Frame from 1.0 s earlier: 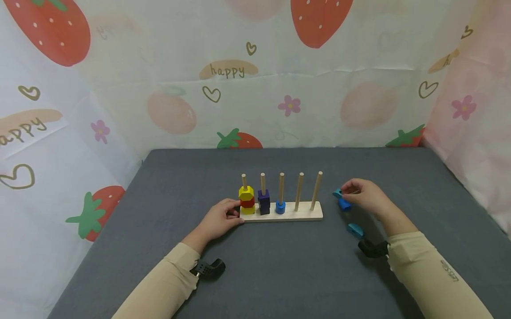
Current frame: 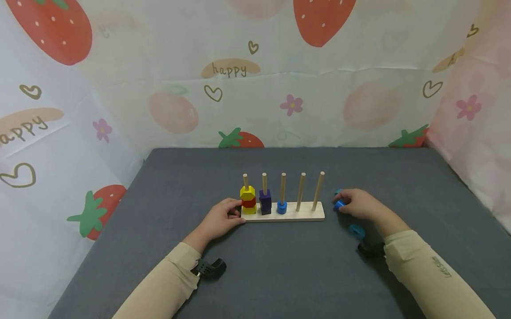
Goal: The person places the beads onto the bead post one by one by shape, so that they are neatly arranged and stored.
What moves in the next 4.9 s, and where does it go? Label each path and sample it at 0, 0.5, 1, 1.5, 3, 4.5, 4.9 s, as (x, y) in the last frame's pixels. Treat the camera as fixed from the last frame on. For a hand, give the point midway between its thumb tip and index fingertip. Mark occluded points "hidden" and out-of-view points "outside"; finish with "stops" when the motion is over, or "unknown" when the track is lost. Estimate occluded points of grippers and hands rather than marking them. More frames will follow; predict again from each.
blue round bead: (339, 206) (340, 175) (320, 164) (293, 166) (283, 185) (283, 199) (283, 199)
right hand: (327, 200) (328, 173) (310, 163) (286, 164) (281, 175) (287, 195) (303, 197)

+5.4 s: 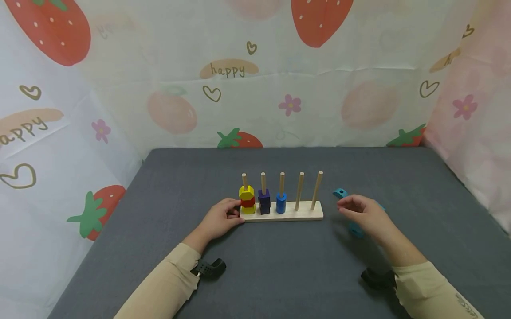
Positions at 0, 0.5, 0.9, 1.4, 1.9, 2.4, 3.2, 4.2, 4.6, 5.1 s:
teal semicircular bead: (355, 230) (355, 230) (353, 231) (351, 234) (349, 232) (332, 184) (311, 163) (300, 180) (298, 194) (296, 205)
right hand: (329, 203) (335, 217) (339, 225) (340, 228) (339, 225) (324, 182) (306, 163) (296, 180) (295, 192) (293, 201)

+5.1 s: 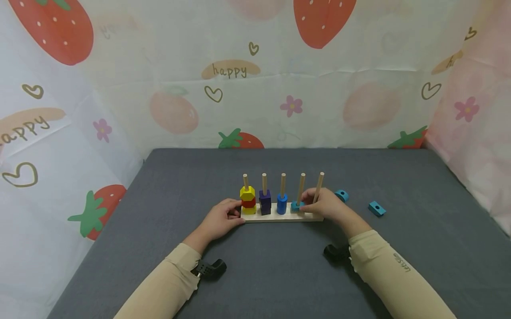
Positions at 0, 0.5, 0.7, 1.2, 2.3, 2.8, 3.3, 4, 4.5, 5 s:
teal semicircular bead: (377, 208) (377, 208) (377, 208) hidden (369, 205) (366, 207) (365, 212) (370, 215) (362, 198) (342, 165)
right hand: (294, 203) (296, 204) (305, 200) (345, 193) (361, 202) (354, 204) (355, 204) (355, 210) (348, 189) (331, 166)

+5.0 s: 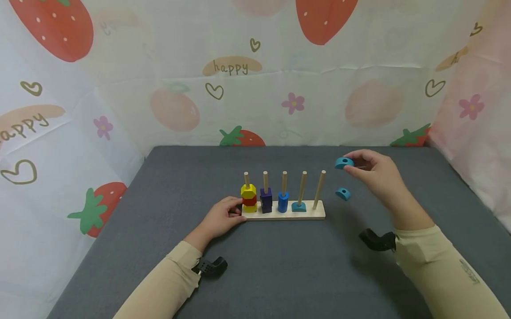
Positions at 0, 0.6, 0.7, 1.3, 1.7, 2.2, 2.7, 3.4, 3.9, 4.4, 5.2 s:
teal semicircular bead: (344, 163) (311, 165) (309, 167) (304, 171) (304, 175) (303, 185) (301, 198) (299, 204) stops
right hand: (333, 164) (304, 165) (302, 167) (298, 175) (297, 176) (298, 185) (297, 196) (300, 197) (322, 182) (332, 183) (334, 193)

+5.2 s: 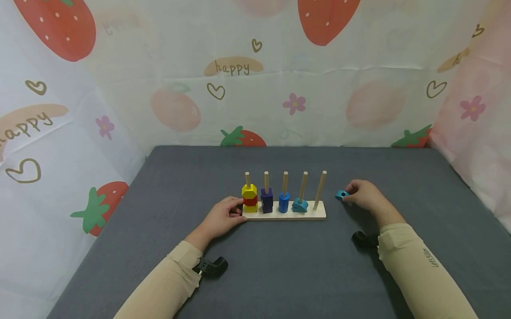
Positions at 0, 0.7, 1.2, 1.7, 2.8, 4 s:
teal semicircular bead: (342, 195) (341, 187) (332, 163) (314, 164) (304, 171) hidden
right hand: (335, 193) (335, 183) (327, 162) (310, 164) (300, 170) unknown

